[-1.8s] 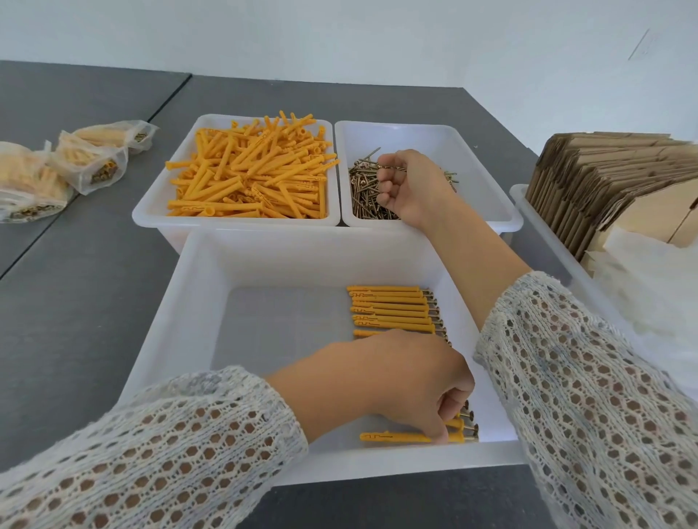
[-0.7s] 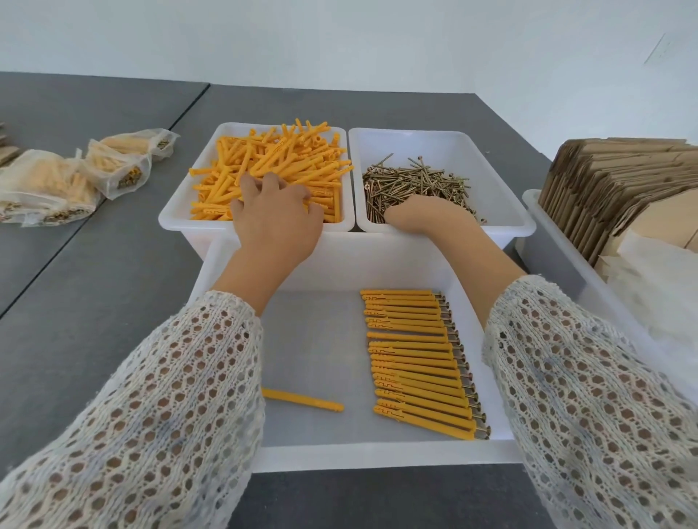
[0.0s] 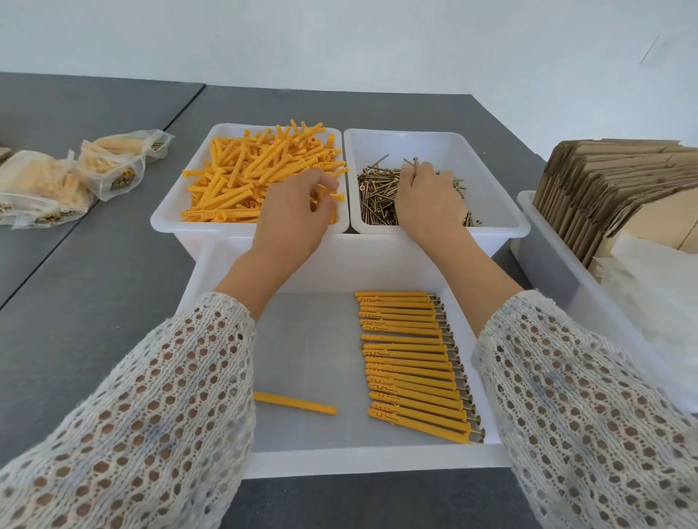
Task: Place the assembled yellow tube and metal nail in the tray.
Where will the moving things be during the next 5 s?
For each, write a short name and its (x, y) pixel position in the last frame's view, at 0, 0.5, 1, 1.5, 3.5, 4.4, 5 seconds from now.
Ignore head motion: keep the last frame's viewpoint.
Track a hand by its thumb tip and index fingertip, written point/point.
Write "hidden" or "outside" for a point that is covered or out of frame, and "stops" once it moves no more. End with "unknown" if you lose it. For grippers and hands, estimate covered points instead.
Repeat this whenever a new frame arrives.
yellow plastic tube: (324, 193) (327, 192) (327, 193) (329, 196) (434, 443) stops
metal nail: (416, 163) (359, 162) (355, 164) hidden (476, 440) stops
yellow plastic tube: hidden hidden hidden hidden hidden (299, 191) (311, 180)
left hand: (324, 195)/(335, 187) (340, 195)/(336, 196) (339, 195)/(333, 199) (338, 195)/(333, 202) (448, 289)/(436, 301) (297, 196)/(316, 190) (331, 163)/(331, 171)
right hand: (411, 166)/(416, 181) (381, 167)/(359, 160) (365, 156)/(356, 157) (353, 182)/(318, 146) (399, 193)/(389, 201) (388, 208)/(395, 217) (383, 169)/(380, 153)

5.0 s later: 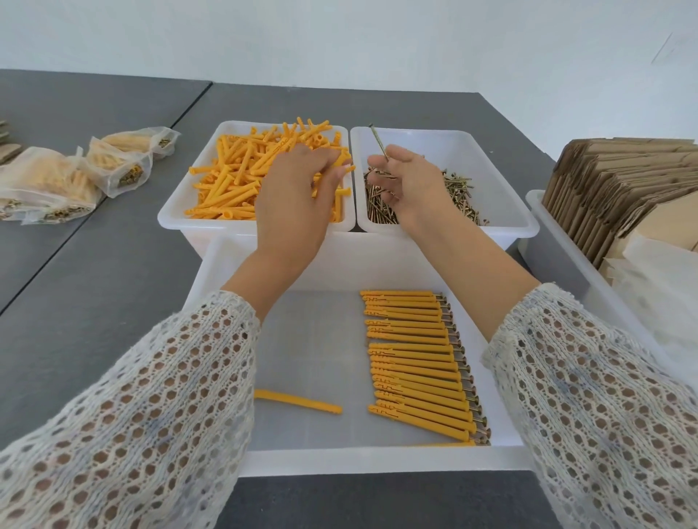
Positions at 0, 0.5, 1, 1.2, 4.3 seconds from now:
yellow plastic tube: (318, 178) (337, 181) (338, 179) (337, 182) (430, 438)
metal nail: (380, 143) (391, 146) (381, 159) (380, 158) (491, 435)
left hand: (338, 161)/(338, 169) (342, 176)/(340, 181) (341, 178)/(338, 179) (340, 177)/(336, 181) (480, 371)/(458, 372)
right hand: (391, 167)/(387, 151) (386, 149)/(380, 152) (379, 161)/(373, 165) (374, 164)/(371, 167) (410, 177)/(402, 185)

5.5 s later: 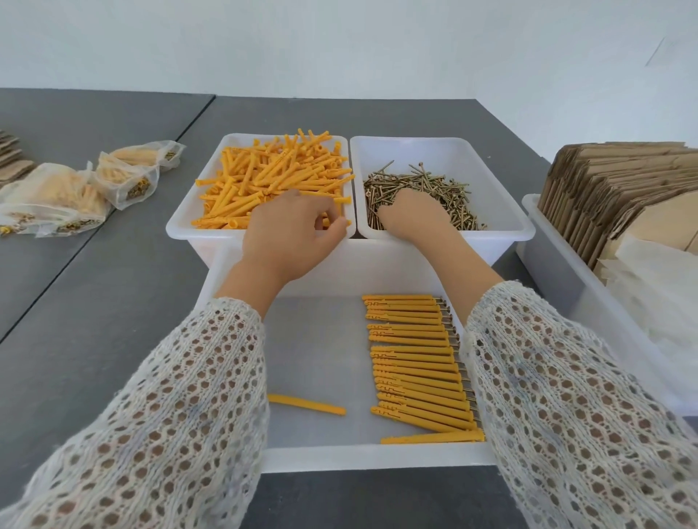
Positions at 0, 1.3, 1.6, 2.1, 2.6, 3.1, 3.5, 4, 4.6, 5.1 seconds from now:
yellow plastic tube: (326, 221) (344, 202) (322, 162) (358, 194) (359, 189) (355, 183) (357, 188) (351, 162) (443, 371) (429, 407)
metal nail: hidden (375, 179) (381, 186) (400, 177) (401, 177) (386, 172) (396, 174) (369, 132) (469, 375) (479, 416)
left hand: (341, 215)/(335, 225) (337, 182)/(329, 203) (330, 158)/(330, 171) (340, 201)/(354, 186) (337, 196)/(354, 198) (334, 193)/(347, 199) (336, 196)/(349, 202) (347, 171)/(353, 189) (438, 373)/(425, 369) (447, 414)/(439, 392)
right hand: (391, 210)/(397, 220) (398, 154)/(389, 154) (406, 174)/(400, 168) (410, 173)/(403, 167) (423, 172)/(415, 164) (408, 162)/(402, 159) (413, 169)/(410, 161) (430, 136)/(382, 147) (424, 172)/(398, 181) (411, 183)/(393, 185)

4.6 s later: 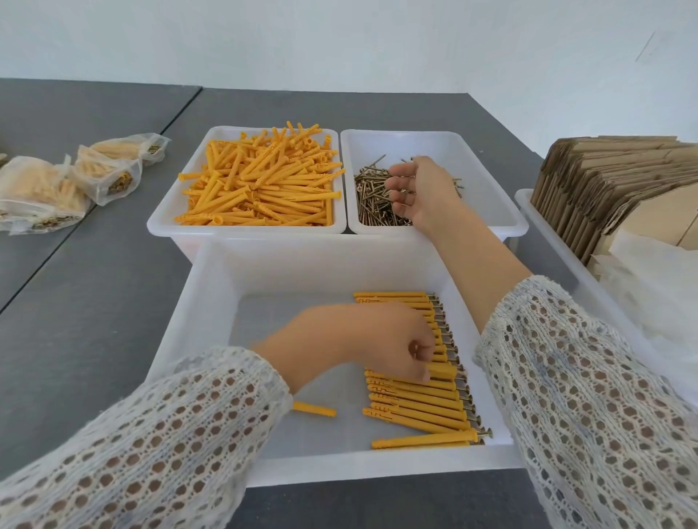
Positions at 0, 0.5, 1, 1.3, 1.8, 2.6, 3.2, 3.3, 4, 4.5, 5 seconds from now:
yellow plastic tube: (436, 370) (422, 407) stops
metal nail: (462, 373) (472, 415) stops
yellow plastic tube: hidden hidden hidden hidden (315, 213) (312, 180) (325, 176) (327, 178) (326, 169) (332, 190) (338, 186)
metal nail: hidden hidden hidden hidden hidden hidden hidden hidden (389, 168) (394, 155) (393, 149)
left hand: (431, 372)/(418, 368) (440, 413)/(432, 391) (339, 193)/(345, 197) (305, 200)/(306, 208) (322, 208)/(331, 211) (293, 192)/(307, 175) (293, 197)/(310, 192) (293, 198)/(311, 194) (294, 194)/(309, 190) (346, 183)/(314, 216) (335, 181)/(315, 219)
right hand: (416, 166)/(389, 175) (403, 177)/(384, 179) (361, 202)/(363, 214) (368, 201)/(377, 221) (370, 201)/(383, 216) (378, 175)/(366, 176) (395, 206)/(383, 206) (398, 207)/(386, 203) (397, 186)/(397, 166) (388, 154)/(387, 159) (395, 134)/(375, 162)

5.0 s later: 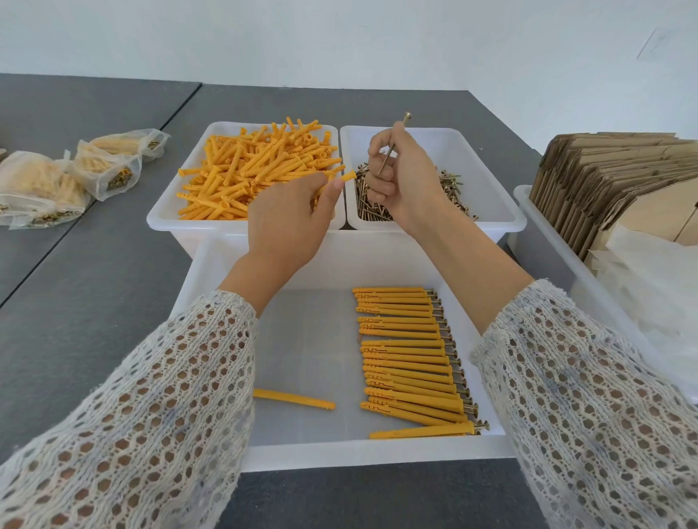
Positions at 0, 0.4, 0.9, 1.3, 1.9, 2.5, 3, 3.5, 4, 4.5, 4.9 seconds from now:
yellow plastic tube: (337, 181) (335, 175) (334, 175) (333, 167) (351, 173) (398, 226) (400, 272) (403, 304) (385, 313) stops
metal nail: (393, 144) (385, 148) (372, 149) (366, 140) (374, 152) (425, 218) (422, 265) (423, 294) (427, 300) stops
left hand: (334, 176)/(315, 214) (327, 175)/(318, 204) (326, 175)/(316, 205) (321, 170)/(314, 190) (347, 179)/(338, 194) (387, 225)/(370, 244) (393, 268)/(367, 277) (410, 299)/(385, 298) (357, 203)/(349, 224) (329, 198)/(324, 184) (332, 198)/(328, 174)
right hand: (394, 129)/(374, 158) (391, 139)/(369, 158) (360, 153)/(348, 167) (355, 141)/(335, 172) (397, 143)/(370, 167) (403, 159)/(380, 172) (398, 160)/(373, 174) (394, 163)/(372, 176) (362, 197)/(371, 210) (370, 208)/(378, 214) (370, 204)/(379, 219)

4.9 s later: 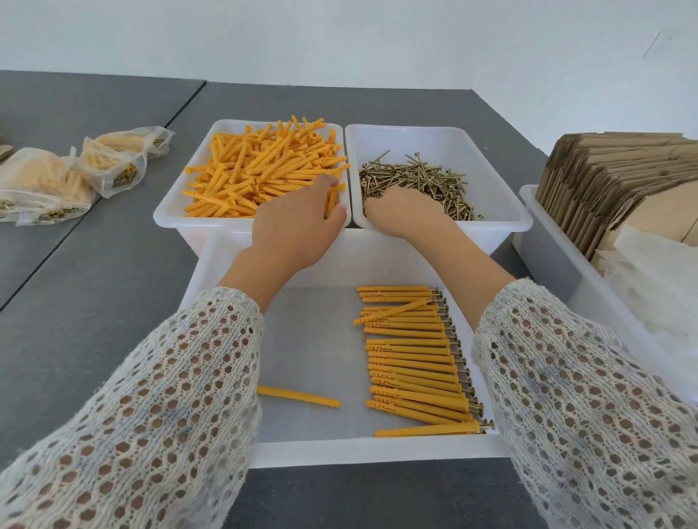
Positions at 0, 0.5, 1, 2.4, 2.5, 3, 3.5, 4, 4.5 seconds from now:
yellow plastic tube: (330, 199) (330, 198) (332, 199) (333, 183) (335, 183) (342, 181) (344, 167) (342, 170) (335, 168)
metal nail: hidden hidden hidden (395, 157) (411, 137) (395, 112) (392, 150) (376, 152) (366, 146)
left hand: (338, 196)/(334, 173) (340, 196)/(331, 169) (337, 197)/(329, 185) (335, 177)/(330, 183) (336, 178)/(330, 190) (339, 181)/(344, 184) (342, 172)/(332, 192) (336, 172)/(332, 196) (334, 172)/(332, 193)
right hand: (375, 203)/(384, 218) (372, 202)/(382, 216) (378, 201)/(388, 208) (425, 168)/(416, 158) (425, 168)/(422, 154) (387, 151)/(384, 141) (360, 149)/(369, 157) (351, 154)/(353, 173) (341, 162)/(342, 178)

